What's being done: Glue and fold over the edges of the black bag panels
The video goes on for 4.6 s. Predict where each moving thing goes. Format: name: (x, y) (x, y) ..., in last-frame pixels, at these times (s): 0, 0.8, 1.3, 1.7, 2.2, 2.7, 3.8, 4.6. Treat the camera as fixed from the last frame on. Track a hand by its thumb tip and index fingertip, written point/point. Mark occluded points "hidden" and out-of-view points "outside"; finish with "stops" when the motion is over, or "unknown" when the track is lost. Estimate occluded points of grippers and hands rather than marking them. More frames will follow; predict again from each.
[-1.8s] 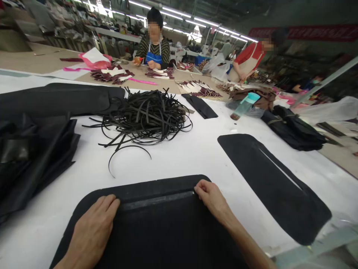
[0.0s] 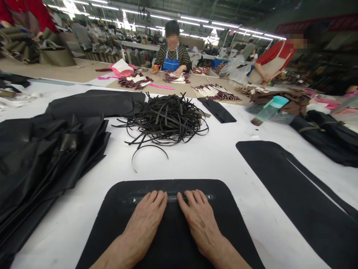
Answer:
black bag panel with slit: (171, 228) (171, 228) (171, 228) (173, 232) (177, 242) (188, 245) (165, 236) (170, 234)
left hand: (155, 209)/(169, 196) (120, 212)/(141, 198) (156, 231)/(172, 218) (166, 236)/(179, 221) (171, 220)/(183, 209) (186, 212)/(191, 218) (143, 207)/(152, 206) (162, 205)/(165, 211)
right hand: (187, 207)/(178, 194) (220, 204)/(210, 195) (181, 187)/(179, 185) (181, 182)/(182, 186) (196, 182)/(192, 189) (198, 177)/(193, 181) (181, 208)/(174, 208) (176, 206)/(173, 210)

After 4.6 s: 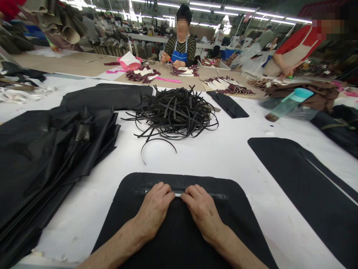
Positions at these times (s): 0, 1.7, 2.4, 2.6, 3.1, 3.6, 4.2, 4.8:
right hand: (184, 198)/(181, 202) (231, 212)/(218, 198) (195, 210)/(182, 201) (201, 209)/(188, 204) (173, 195)/(169, 197) (173, 191)/(172, 194) (192, 191)/(191, 196) (195, 189)/(194, 194)

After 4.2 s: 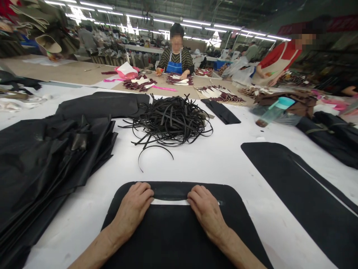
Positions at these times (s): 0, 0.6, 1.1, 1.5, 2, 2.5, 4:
black bag panel with slit: (175, 230) (174, 228) (174, 231) (178, 231) (173, 231) (184, 230) (196, 230)
left hand: (152, 196)/(155, 199) (149, 193)/(151, 199) (147, 193)/(151, 193) (161, 203)/(179, 198) (128, 205)/(146, 197) (172, 210)/(185, 199) (188, 204)/(209, 198)
right hand: (190, 198)/(189, 203) (193, 195)/(192, 201) (196, 195)/(194, 199) (197, 194)/(194, 199) (197, 196)/(195, 200) (196, 195)/(194, 199) (218, 197)/(221, 196)

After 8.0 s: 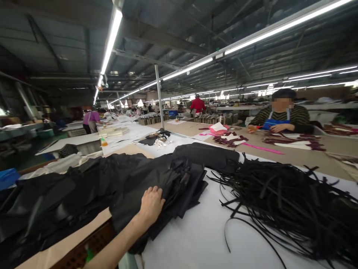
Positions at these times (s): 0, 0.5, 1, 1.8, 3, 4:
black bag panel with lining: (143, 191) (134, 184) outside outside outside outside
left hand: (165, 200)/(164, 200) (157, 174)/(154, 175) outside outside outside (215, 249)/(214, 257)

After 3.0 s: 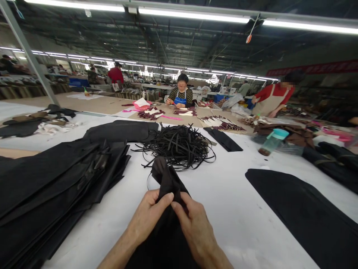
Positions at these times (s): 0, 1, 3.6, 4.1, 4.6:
black bag panel with lining: (167, 220) (185, 239) hidden hidden (181, 263)
left hand: (174, 193)/(173, 208) (132, 204)/(134, 209) unknown
right hand: (173, 202)/(172, 203) (241, 202)/(240, 205) unknown

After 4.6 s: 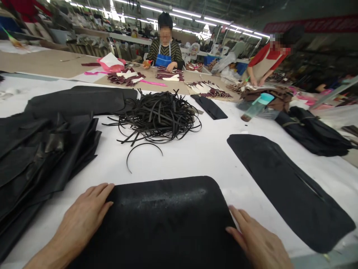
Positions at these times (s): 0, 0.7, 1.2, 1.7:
black bag panel with lining: (165, 224) (164, 224) (157, 219) (158, 221)
left hand: (109, 200)/(114, 189) (119, 188)/(122, 185) (124, 185)/(121, 192) (126, 184)/(124, 189)
right hand: (232, 226)/(225, 210) (207, 193)/(203, 190) (167, 180)/(169, 182) (172, 174)/(174, 177)

